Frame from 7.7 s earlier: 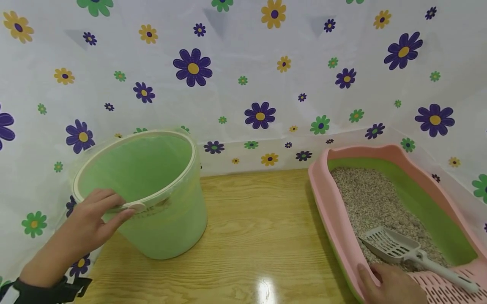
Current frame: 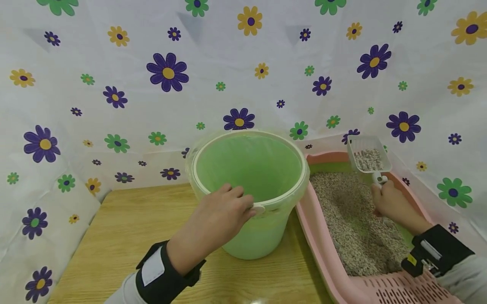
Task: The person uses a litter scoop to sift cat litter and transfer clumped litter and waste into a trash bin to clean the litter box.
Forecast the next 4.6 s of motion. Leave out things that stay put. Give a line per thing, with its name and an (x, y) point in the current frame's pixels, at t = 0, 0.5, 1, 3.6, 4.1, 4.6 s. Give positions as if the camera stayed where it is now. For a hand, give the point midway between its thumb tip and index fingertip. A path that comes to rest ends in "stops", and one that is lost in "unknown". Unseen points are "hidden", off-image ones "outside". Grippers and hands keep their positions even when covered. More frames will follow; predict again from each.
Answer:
gray slotted litter scoop: (371, 160) (362, 174) (353, 188) hidden hidden hidden

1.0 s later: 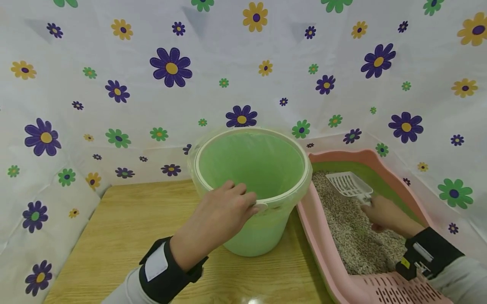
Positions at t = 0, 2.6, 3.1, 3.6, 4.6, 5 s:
gray slotted litter scoop: (354, 187) hidden hidden hidden (370, 157) (373, 153)

